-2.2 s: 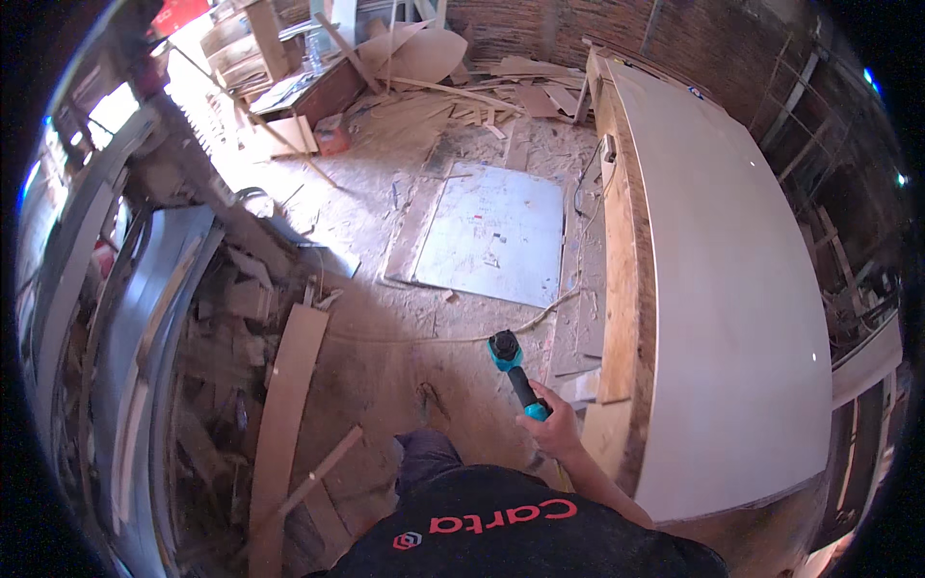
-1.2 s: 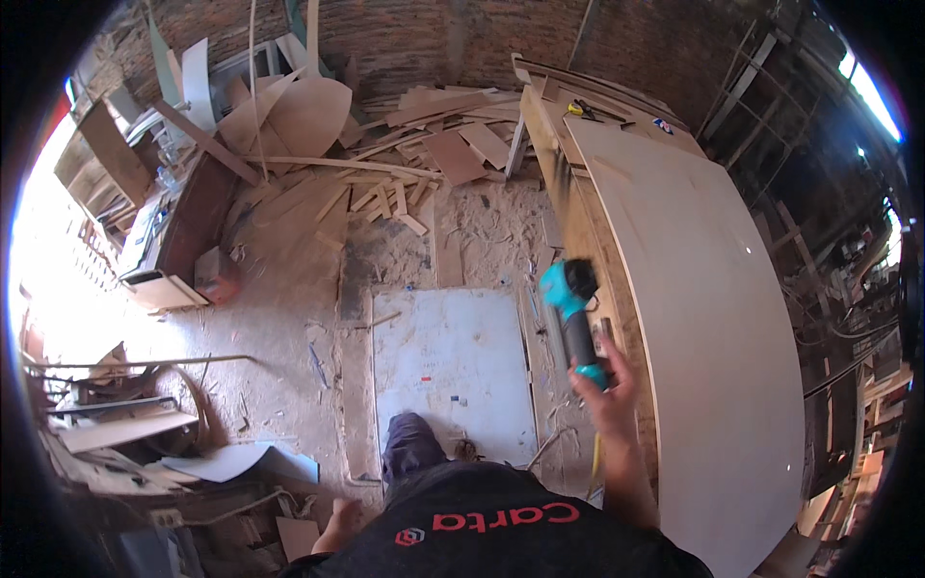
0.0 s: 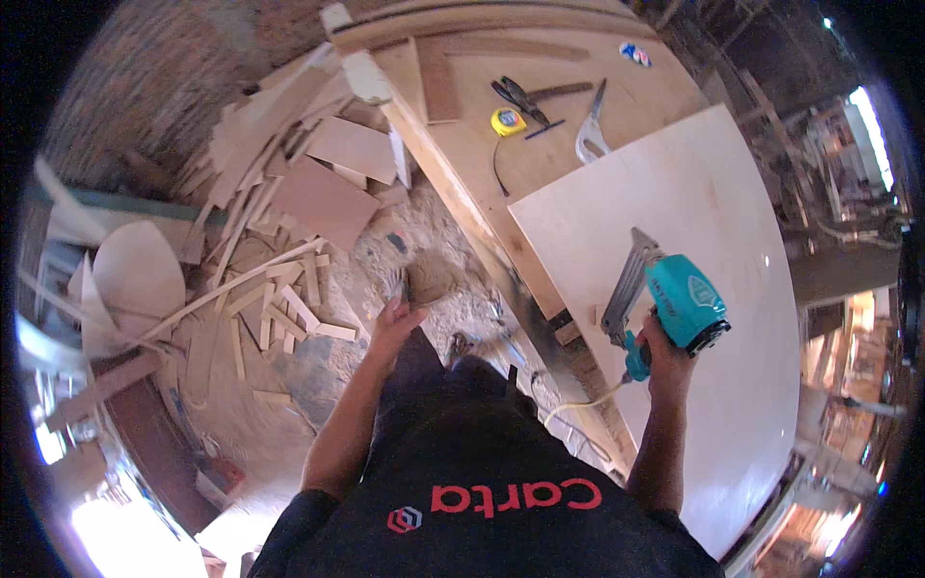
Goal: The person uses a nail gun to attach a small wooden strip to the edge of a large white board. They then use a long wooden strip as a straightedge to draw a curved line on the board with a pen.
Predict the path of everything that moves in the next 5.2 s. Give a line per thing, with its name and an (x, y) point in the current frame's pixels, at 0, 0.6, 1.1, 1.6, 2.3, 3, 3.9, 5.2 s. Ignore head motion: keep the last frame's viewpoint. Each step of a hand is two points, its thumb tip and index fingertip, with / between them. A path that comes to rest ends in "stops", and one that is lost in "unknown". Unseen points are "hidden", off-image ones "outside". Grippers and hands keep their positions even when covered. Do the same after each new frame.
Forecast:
teal pneumatic nail gun: (668, 306) (642, 324) (670, 355) (650, 313) (669, 314) (660, 304) (652, 305) (619, 374)
left hand: (421, 313)/(399, 299) (527, 274)/(488, 242) (539, 276)/(513, 276) (530, 240)/(511, 251) (532, 241)/(518, 243) (531, 249)/(518, 243) (531, 243)/(517, 244) (536, 263)/(533, 272)
right hand: (648, 318)/(655, 317) (619, 336)/(629, 343) (638, 371)/(649, 365) (618, 328)/(629, 327) (648, 332)/(655, 322) (636, 325)/(642, 312) (632, 317)/(634, 314) (596, 382)/(614, 378)

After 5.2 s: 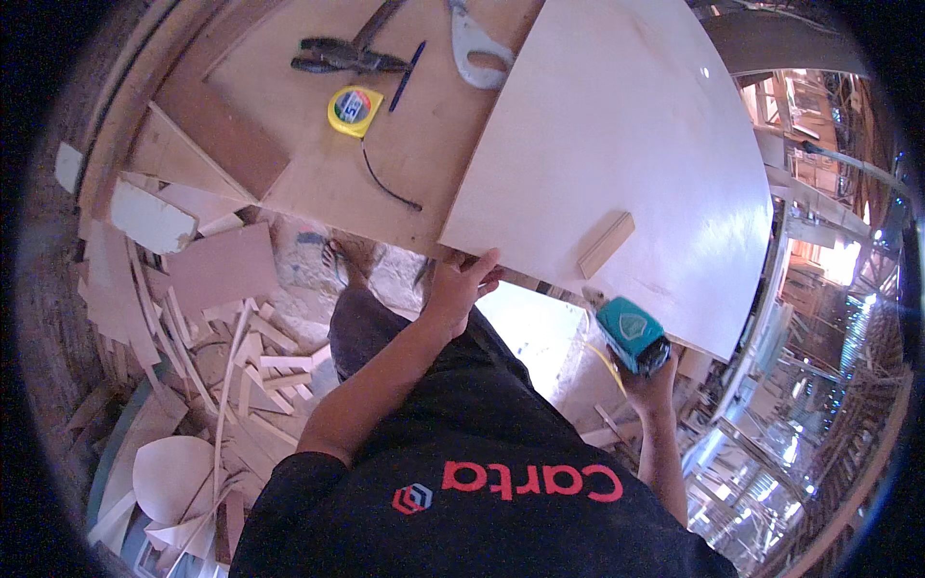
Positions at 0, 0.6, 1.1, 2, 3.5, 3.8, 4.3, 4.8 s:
teal pneumatic nail gun: (627, 331) (663, 327) (665, 312) (663, 307) (588, 261) (571, 250) (567, 250) (687, 224)
left hand: (492, 255)/(490, 254) (479, 233)/(472, 218) (485, 234)/(472, 216) (492, 234)/(471, 218) (492, 240)/(477, 228) (500, 241)/(486, 229) (505, 245)/(489, 232) (491, 239)/(475, 229)
right hand: (610, 350)/(623, 334) (643, 340)/(657, 320) (644, 324)/(657, 303) (644, 318)/(657, 297) (580, 280)/(586, 265) (563, 272)/(573, 257) (572, 275)/(576, 262) (677, 245)/(687, 219)

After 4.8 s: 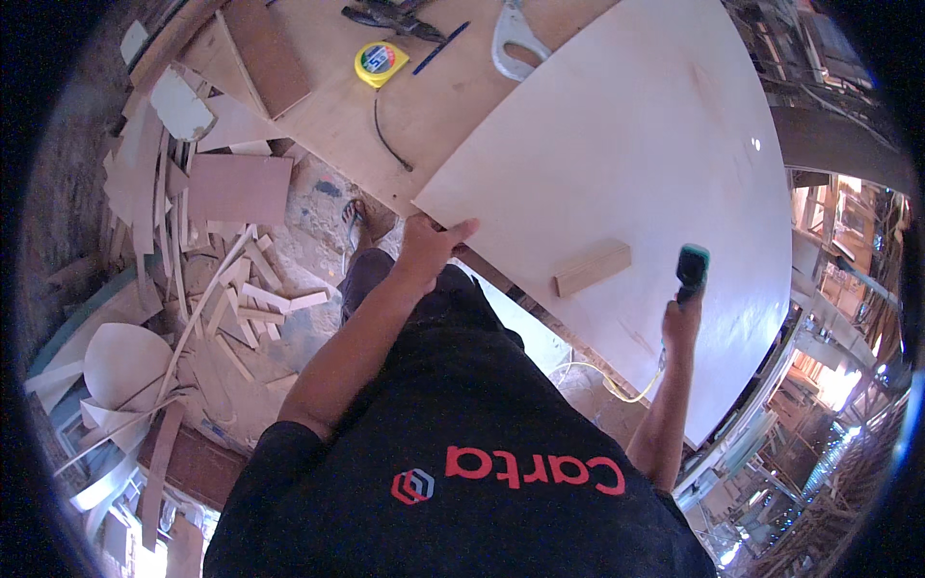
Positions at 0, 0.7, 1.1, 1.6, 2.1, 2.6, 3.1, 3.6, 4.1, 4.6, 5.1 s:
teal pneumatic nail gun: (691, 277) (667, 286) (667, 286) (667, 286) (667, 286) (672, 268) (671, 275) (555, 249) (551, 250) (545, 242) (564, 249)
small wooden block: (593, 267) (499, 276) (445, 243) hidden hidden hidden hidden hidden hidden hidden (440, 217)
left hand: (477, 223)/(466, 211) (438, 223)/(437, 236) (453, 255)/(459, 251) (453, 230)/(467, 217) (454, 228)/(467, 213) (465, 220)/(472, 214) (471, 223)/(477, 214) (477, 227)/(484, 224) (478, 230)/(481, 220) (478, 229)/(480, 219) (473, 227)/(473, 223)
right hand: (675, 299)/(693, 275) (523, 300)/(528, 267) (472, 283)/(479, 256) (506, 267)/(515, 228) (502, 266)/(510, 226) (646, 273)/(673, 275) (659, 260)/(668, 266) (547, 263)/(555, 240) (545, 266)/(556, 251) (537, 254)/(548, 236) (554, 255)/(563, 251)

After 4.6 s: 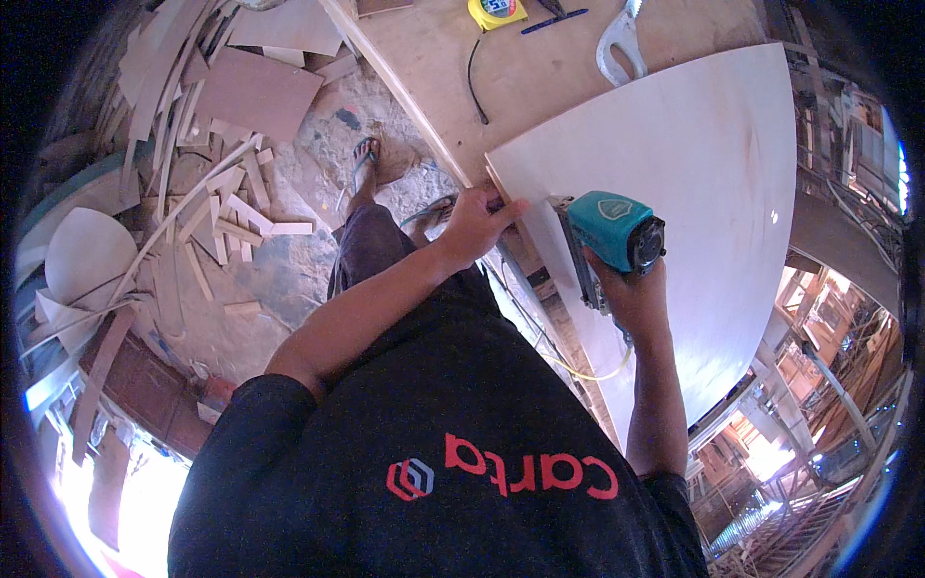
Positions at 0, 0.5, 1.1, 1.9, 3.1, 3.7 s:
teal pneumatic nail gun: (608, 241) (619, 252) (643, 325) (634, 348) (641, 336) (633, 268)
small wooden block: hidden (492, 180) (416, 89) (474, 58) stops
left hand: (526, 205)/(526, 196) (523, 201)/(520, 198) (439, 93)/(421, 66) (514, 165)/(509, 150) (518, 170)/(511, 149) (406, 168)/(398, 167)
right hand: (589, 249)/(600, 236) (602, 255)/(606, 254) (630, 322)/(627, 323) (617, 347)/(615, 350) (625, 338)/(622, 337) (622, 291)/(643, 252)

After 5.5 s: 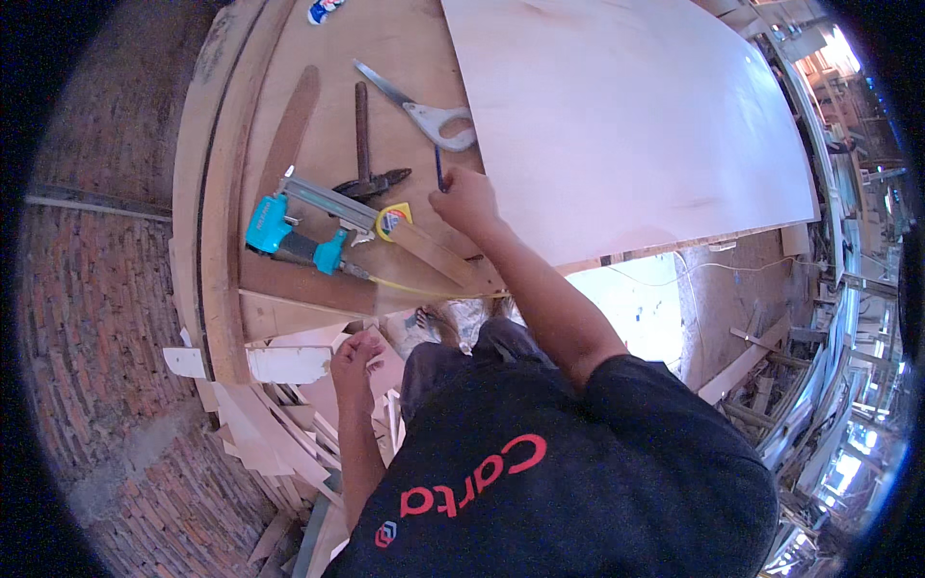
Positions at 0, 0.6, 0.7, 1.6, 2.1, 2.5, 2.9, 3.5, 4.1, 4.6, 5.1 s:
blue pen: (439, 168) (603, 222) (593, 222) (579, 221) (556, 217) (633, 316) (637, 392) (707, 374) (773, 300) (804, 253) (810, 219)
left hand: (367, 336)/(367, 332) (431, 332)/(429, 331) (440, 341)/(438, 341) (470, 408)/(472, 414) (432, 389)/(430, 391) (437, 351)/(434, 346) (593, 298)/(588, 294) (691, 190)/(689, 168) (749, 175)/(746, 156) (766, 175)/(764, 158) (764, 176)/(764, 158)
right hand: (440, 194)/(447, 182) (593, 195)/(585, 223) (580, 204)/(570, 229) (552, 233)/(547, 230) (534, 236)/(532, 234) (607, 308)/(610, 305) (626, 386)/(623, 388) (699, 363)/(696, 365) (667, 400)/(663, 406) (798, 246)/(795, 247) (802, 211)/(801, 212)

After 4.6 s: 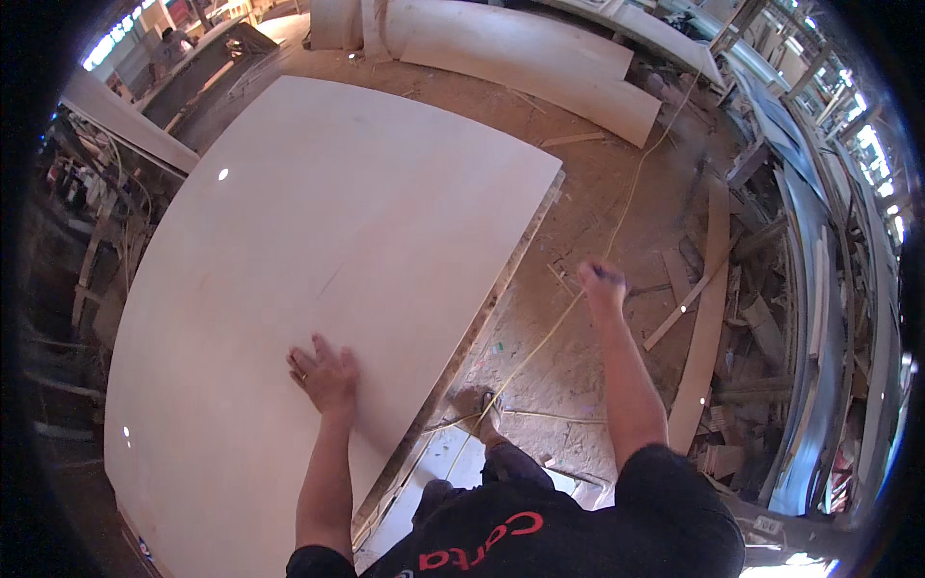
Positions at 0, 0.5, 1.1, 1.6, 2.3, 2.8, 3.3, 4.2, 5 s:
blue pen: (604, 275) (567, 174) (568, 178) (574, 397) outside outside outside hidden hidden
left hand: (344, 353)/(312, 338) (339, 366)/(306, 348) (342, 367)/(309, 349) (344, 353)/(311, 341) (336, 334)/(307, 315) (564, 492)/(556, 480) (572, 508)/(568, 502) (575, 575)/(563, 570) outside
right hand: (585, 265)/(583, 272) (544, 174)/(544, 176) (546, 179)/(546, 182) (553, 356)/(555, 356) outside outside outside unknown

